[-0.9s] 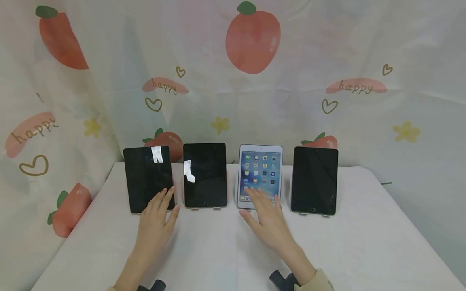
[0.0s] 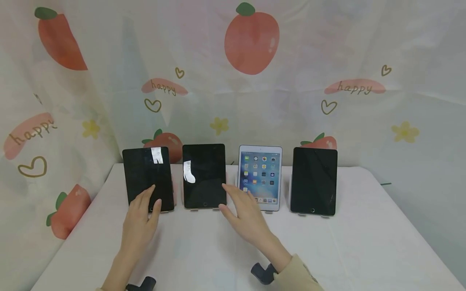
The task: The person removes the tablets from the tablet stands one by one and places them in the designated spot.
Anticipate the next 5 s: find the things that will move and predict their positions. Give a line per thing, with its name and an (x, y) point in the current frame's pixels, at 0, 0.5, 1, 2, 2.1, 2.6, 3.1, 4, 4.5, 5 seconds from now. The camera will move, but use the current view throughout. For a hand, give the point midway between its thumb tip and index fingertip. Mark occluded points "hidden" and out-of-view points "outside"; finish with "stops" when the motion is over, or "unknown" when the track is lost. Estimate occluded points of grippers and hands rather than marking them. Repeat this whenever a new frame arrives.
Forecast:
left hand: (166, 193) (158, 191) (149, 186) (135, 179) (134, 178) (130, 175) (128, 170) (131, 163) stops
right hand: (230, 194) (222, 191) (215, 189) (201, 180) (200, 179) (193, 175) (187, 169) (181, 159) stops

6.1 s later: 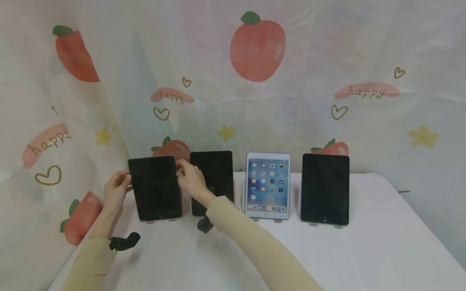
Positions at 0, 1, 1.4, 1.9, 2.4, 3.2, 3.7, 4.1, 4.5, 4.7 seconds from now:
black tablet: (156, 188) (152, 188) (151, 194) (151, 206) (151, 220) (152, 240) (152, 248) (151, 254) (152, 257) (152, 258)
left hand: (142, 173) (138, 173) (136, 178) (135, 186) (137, 198) (140, 216) (142, 223) (144, 228) stops
right hand: (185, 168) (182, 169) (182, 174) (183, 183) (185, 196) (186, 213) (188, 219) (189, 226) (188, 229) (188, 230)

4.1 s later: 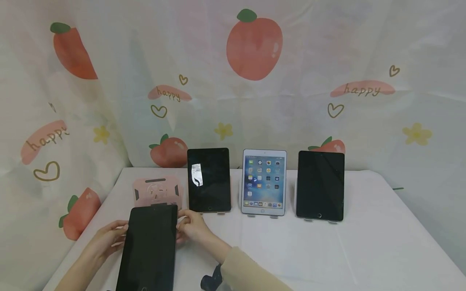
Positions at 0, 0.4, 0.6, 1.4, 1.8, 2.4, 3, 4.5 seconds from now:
left hand: (142, 224) (141, 226) (142, 227) (139, 233) (139, 233) (139, 234) (142, 230) (172, 210)
right hand: (186, 222) (185, 225) (185, 226) (187, 227) (186, 229) (187, 229) (188, 228) (214, 206)

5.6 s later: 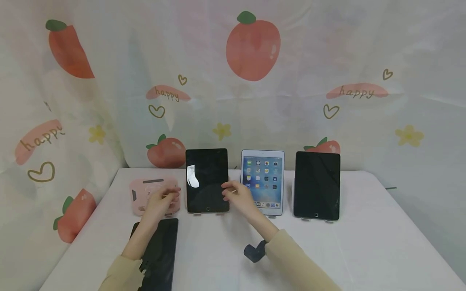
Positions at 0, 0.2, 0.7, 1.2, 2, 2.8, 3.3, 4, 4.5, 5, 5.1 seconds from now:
left hand: (186, 190) (188, 186) (188, 175) (188, 168) (193, 158) stops
right hand: (232, 189) (234, 185) (238, 172) (239, 162) (237, 157) (235, 158) stops

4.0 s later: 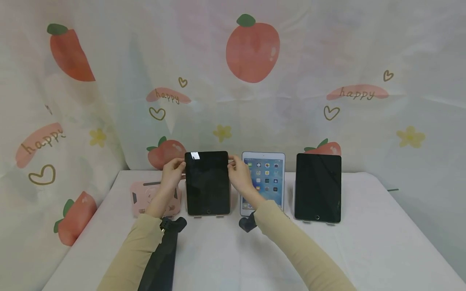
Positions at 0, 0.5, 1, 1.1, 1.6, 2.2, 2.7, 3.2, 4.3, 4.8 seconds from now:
black tablet: (208, 184) (207, 184) (207, 184) (207, 185) (207, 185) (206, 189) (206, 200) (204, 213) (203, 240) (204, 245)
left hand: (194, 161) (194, 161) (194, 163) (193, 163) (193, 164) (192, 167) (191, 174) (188, 188) (190, 209) (192, 214)
right hand: (236, 160) (236, 161) (236, 162) (236, 162) (236, 163) (236, 167) (236, 176) (235, 188) (235, 209) (236, 214)

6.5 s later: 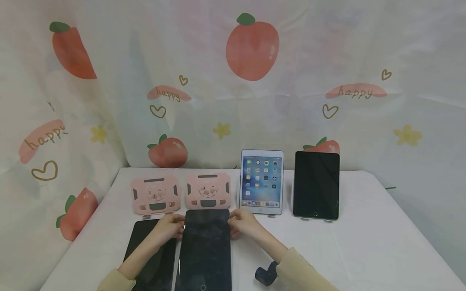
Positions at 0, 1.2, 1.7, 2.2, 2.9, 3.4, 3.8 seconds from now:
left hand: (192, 221) (193, 224) (193, 224) (193, 224) (202, 221) (211, 215) (217, 210)
right hand: (237, 219) (237, 222) (237, 223) (239, 222) (246, 218) (254, 214) (262, 209)

